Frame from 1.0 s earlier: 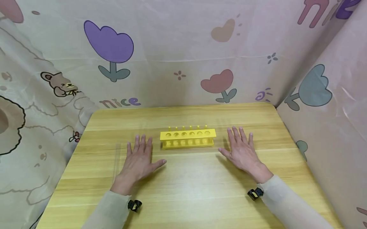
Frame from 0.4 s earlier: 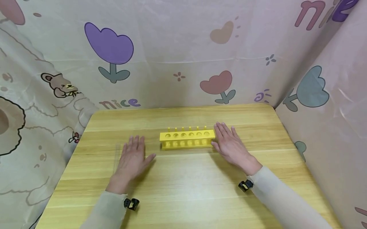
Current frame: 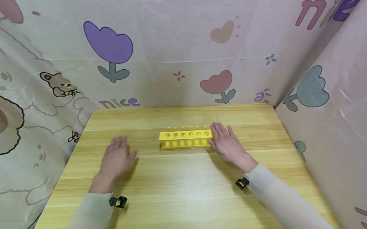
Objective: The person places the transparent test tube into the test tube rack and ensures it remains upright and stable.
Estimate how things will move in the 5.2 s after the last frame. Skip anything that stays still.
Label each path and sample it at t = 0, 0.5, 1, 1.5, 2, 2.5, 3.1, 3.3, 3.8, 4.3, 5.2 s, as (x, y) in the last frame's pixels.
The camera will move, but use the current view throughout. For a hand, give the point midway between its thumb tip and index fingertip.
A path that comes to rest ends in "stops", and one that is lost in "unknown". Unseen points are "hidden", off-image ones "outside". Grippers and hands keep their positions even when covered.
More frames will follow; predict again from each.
transparent test tube: (116, 167) (116, 167) (116, 167) (116, 167) (115, 157) (125, 140) (132, 132) (141, 125) (155, 119) (162, 122) (164, 128)
left hand: (125, 144) (108, 152) (108, 170) (109, 168) (110, 158) (122, 140) (130, 133) (138, 127) (155, 122) (160, 125) (162, 131)

